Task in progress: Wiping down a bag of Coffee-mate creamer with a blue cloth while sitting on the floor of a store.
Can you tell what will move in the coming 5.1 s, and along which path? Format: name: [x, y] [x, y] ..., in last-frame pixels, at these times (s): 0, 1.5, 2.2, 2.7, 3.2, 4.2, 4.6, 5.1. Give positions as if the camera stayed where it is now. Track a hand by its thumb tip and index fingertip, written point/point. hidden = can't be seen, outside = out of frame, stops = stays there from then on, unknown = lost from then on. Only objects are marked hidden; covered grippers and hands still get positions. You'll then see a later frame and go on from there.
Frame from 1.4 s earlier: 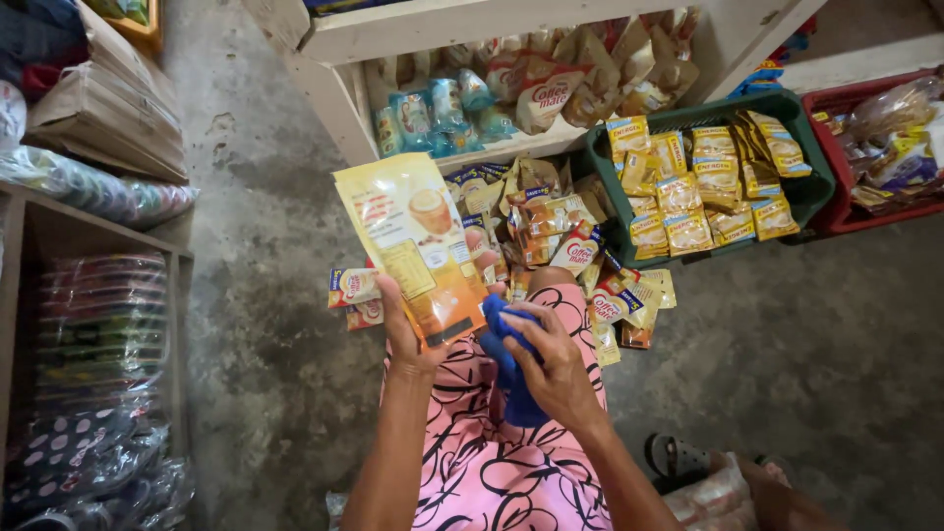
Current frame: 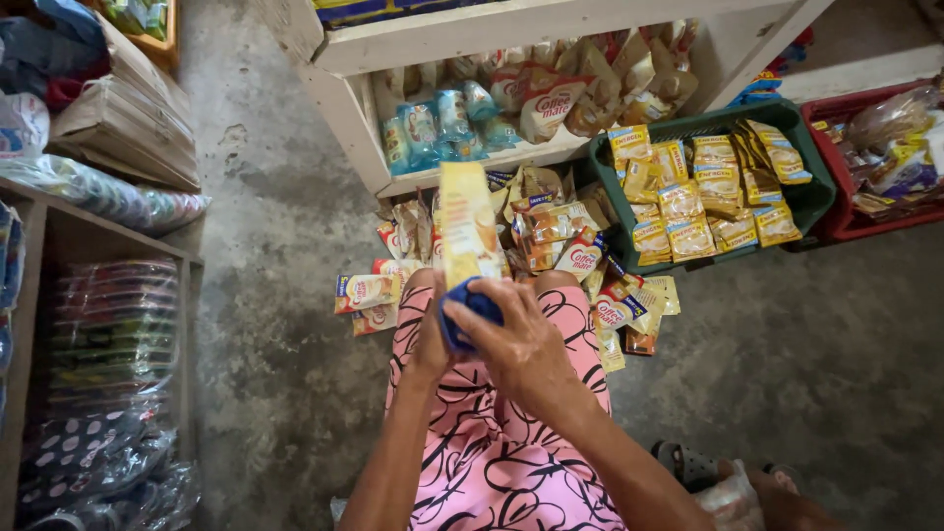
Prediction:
Coffee-mate creamer bag: [469, 243] [427, 259] [413, 239] [393, 250] [391, 251] [371, 219] [370, 203] [371, 222]
blue cloth: [470, 313] [503, 314] [469, 303] [465, 289] [489, 268] [474, 292] [468, 291] [485, 279]
left hand: [441, 264]/[479, 285] [406, 249]/[437, 231] [417, 220]/[444, 216] [382, 240]/[417, 234] [390, 255]/[419, 223] [392, 240]/[388, 226] [392, 249]/[387, 231] [412, 254]/[388, 231]
right hand: [459, 331]/[447, 307] [496, 308]/[503, 276] [458, 321]/[451, 284] [468, 310]/[445, 295] [493, 281]/[477, 252] [474, 311]/[445, 291] [473, 310]/[434, 284] [476, 294]/[456, 263]

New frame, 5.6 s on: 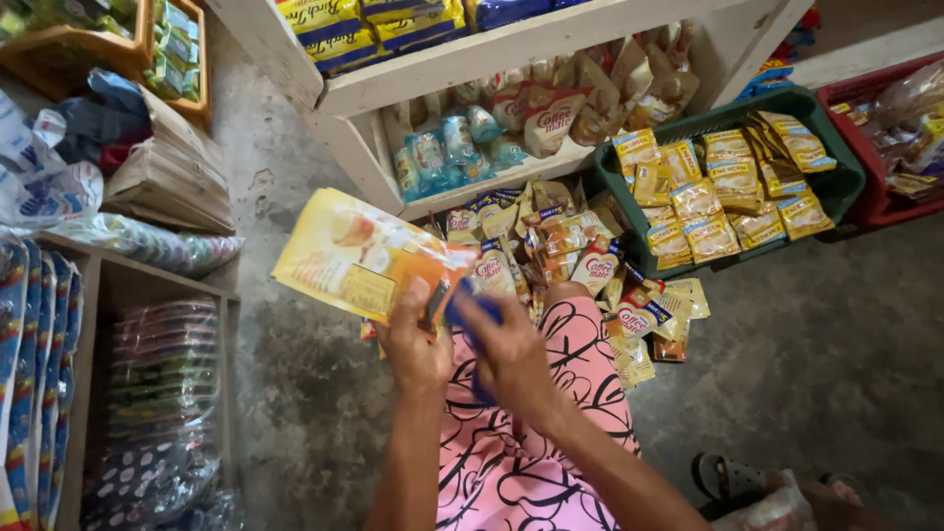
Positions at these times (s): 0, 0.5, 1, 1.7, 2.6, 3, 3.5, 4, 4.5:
Coffee-mate creamer bag: [372, 261] [356, 264] [405, 246] [431, 264] [429, 277] [443, 285] [456, 273] [452, 280] [435, 292]
blue cloth: [472, 322] [468, 362] [504, 386] [517, 398] [528, 365] [486, 318] [467, 357] [454, 313] [499, 344]
left hand: [417, 282]/[399, 270] [381, 309]/[383, 271] [420, 312]/[402, 267] [443, 305]/[452, 273] [426, 303]/[450, 280] [401, 313]/[448, 282] [391, 310]/[456, 270] [405, 320]/[454, 291] [410, 306]/[438, 284]
right hand: [475, 334]/[456, 303] [433, 342]/[457, 321] [497, 314]/[497, 317] [514, 322]/[495, 330] [524, 322]/[519, 293] [483, 342]/[485, 300] [468, 387]/[446, 356] [447, 337]/[435, 316] [495, 324]/[483, 300]

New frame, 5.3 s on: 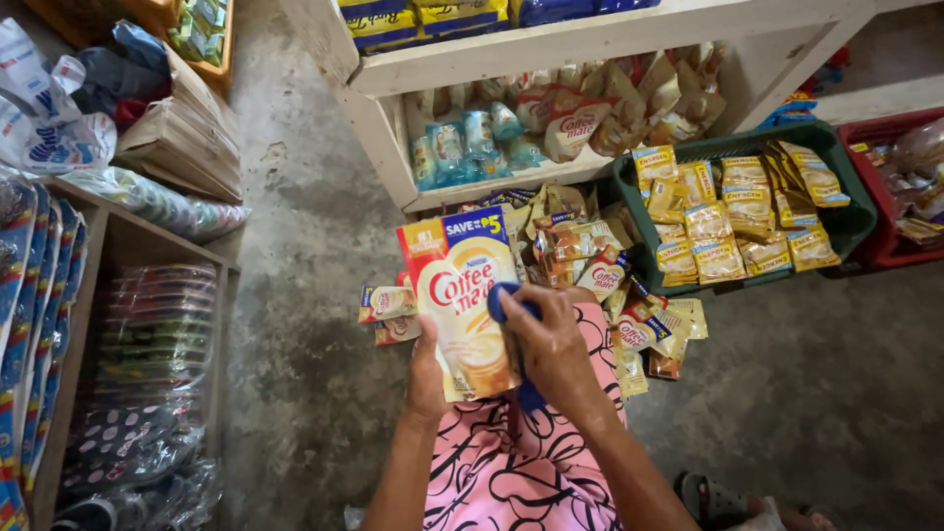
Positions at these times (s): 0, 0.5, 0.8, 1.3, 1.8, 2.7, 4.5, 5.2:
Coffee-mate creamer bag: [463, 302] [470, 308] [474, 368] [480, 345] [467, 318] [470, 345] [470, 348] [458, 360]
blue cloth: [512, 322] [488, 358] [526, 401] [528, 386] [502, 376] [494, 328] [461, 344] [459, 328]
left hand: [423, 322]/[457, 298] [436, 329]/[476, 325] [469, 347]/[488, 350] [486, 364]/[495, 343] [462, 370]/[478, 336] [460, 376]/[466, 333] [444, 368]/[437, 325] [453, 390]/[444, 333]
right hand: [511, 325]/[496, 296] [482, 358]/[458, 340] [494, 364]/[486, 346] [511, 365]/[498, 342] [490, 377]/[478, 353] [502, 361]/[479, 316] [454, 373]/[434, 336] [458, 353]/[430, 298]

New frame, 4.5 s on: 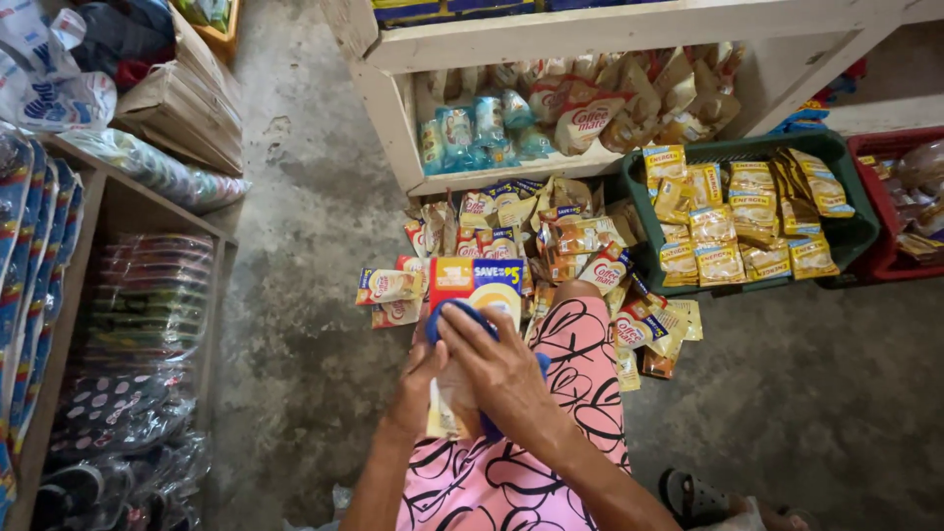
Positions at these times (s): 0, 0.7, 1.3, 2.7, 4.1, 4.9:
Coffee-mate creamer bag: [472, 336] [458, 348] [453, 346] [432, 329] [447, 323] [461, 340]
blue cloth: [466, 332] [465, 316] [457, 307] [489, 349] [499, 370] [481, 328]
left hand: [445, 355]/[440, 312] [452, 378]/[446, 320] [448, 375]/[435, 327] [420, 350]/[414, 310] [409, 322]/[427, 295] [426, 333]/[452, 311]
right hand: [457, 361]/[439, 323] [462, 341]/[438, 284] [448, 332]/[430, 285] [501, 367]/[477, 328] [476, 409]/[458, 373] [483, 339]/[457, 289]

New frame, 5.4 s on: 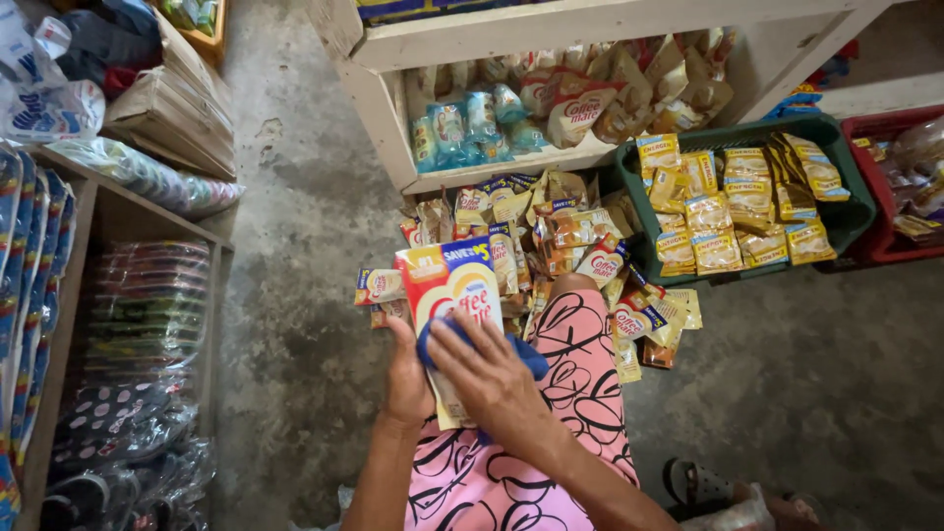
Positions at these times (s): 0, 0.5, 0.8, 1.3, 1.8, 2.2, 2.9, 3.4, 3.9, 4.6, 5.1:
Coffee-mate creamer bag: [454, 322] [469, 334] [456, 324] [431, 299] [430, 297] [423, 295] [429, 307] [405, 285] [402, 284] stops
blue cloth: [479, 351] [499, 337] [489, 336] [473, 349] [467, 347] [462, 331] [512, 376] [501, 331] [500, 324] [489, 319] [495, 316]
left hand: [386, 305]/[445, 302] [418, 331]/[456, 302] [446, 316]/[439, 284] [388, 288]/[421, 267] [389, 292]/[418, 269] [371, 295]/[415, 268] [438, 327]/[418, 296] [464, 328]/[429, 297] [445, 313]/[418, 296] [416, 304]/[402, 294] [416, 306]/[406, 294]
right hand: [452, 364]/[423, 337] [440, 326]/[417, 294] [463, 286]/[463, 245] [456, 387]/[433, 357] [439, 380]/[423, 357] [456, 359]/[437, 331] [479, 347]/[489, 328] [497, 340]/[487, 309] [500, 333]/[482, 300] [494, 336]/[468, 310] [494, 330]/[478, 298]

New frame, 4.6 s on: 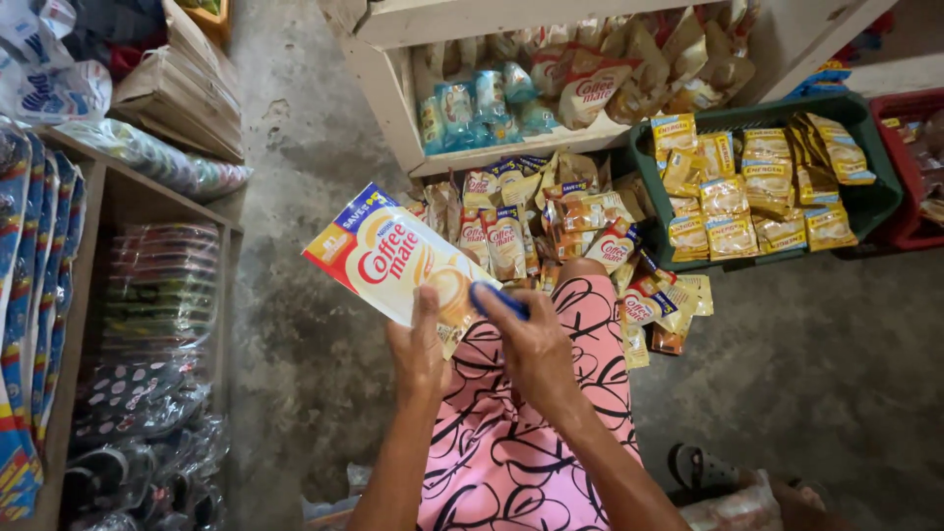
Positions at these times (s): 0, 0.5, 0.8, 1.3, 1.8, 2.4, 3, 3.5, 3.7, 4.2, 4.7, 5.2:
Coffee-mate creamer bag: [400, 264] [403, 269] [411, 271] [421, 285] [418, 281] [406, 278] [415, 281] [418, 277] [409, 273] [408, 270] [401, 260] [393, 253]
blue cloth: [497, 304] [503, 301] [475, 337] [488, 312] [489, 301] [489, 340] [493, 332] [481, 296] [466, 340] [478, 340] [494, 335] [470, 335]
left hand: [423, 288]/[409, 278] [423, 291]/[413, 278] [421, 289]/[419, 283] [419, 279]/[442, 276] [424, 282]/[436, 278] [419, 275]/[422, 277] [418, 278]/[429, 276] [421, 280]/[435, 275] [409, 279]/[423, 271] [407, 288]/[418, 271] [412, 271]/[411, 267] [419, 278]/[404, 268]
right hand: [502, 321]/[476, 295] [502, 315]/[485, 282] [455, 354]/[429, 333] [486, 321]/[470, 284] [487, 310]/[466, 297] [466, 352]/[438, 339] [465, 346]/[443, 328] [464, 296]/[473, 292] [445, 321]/[449, 308] [447, 368]/[436, 334] [455, 341]/[434, 329] [466, 346]/[440, 334]

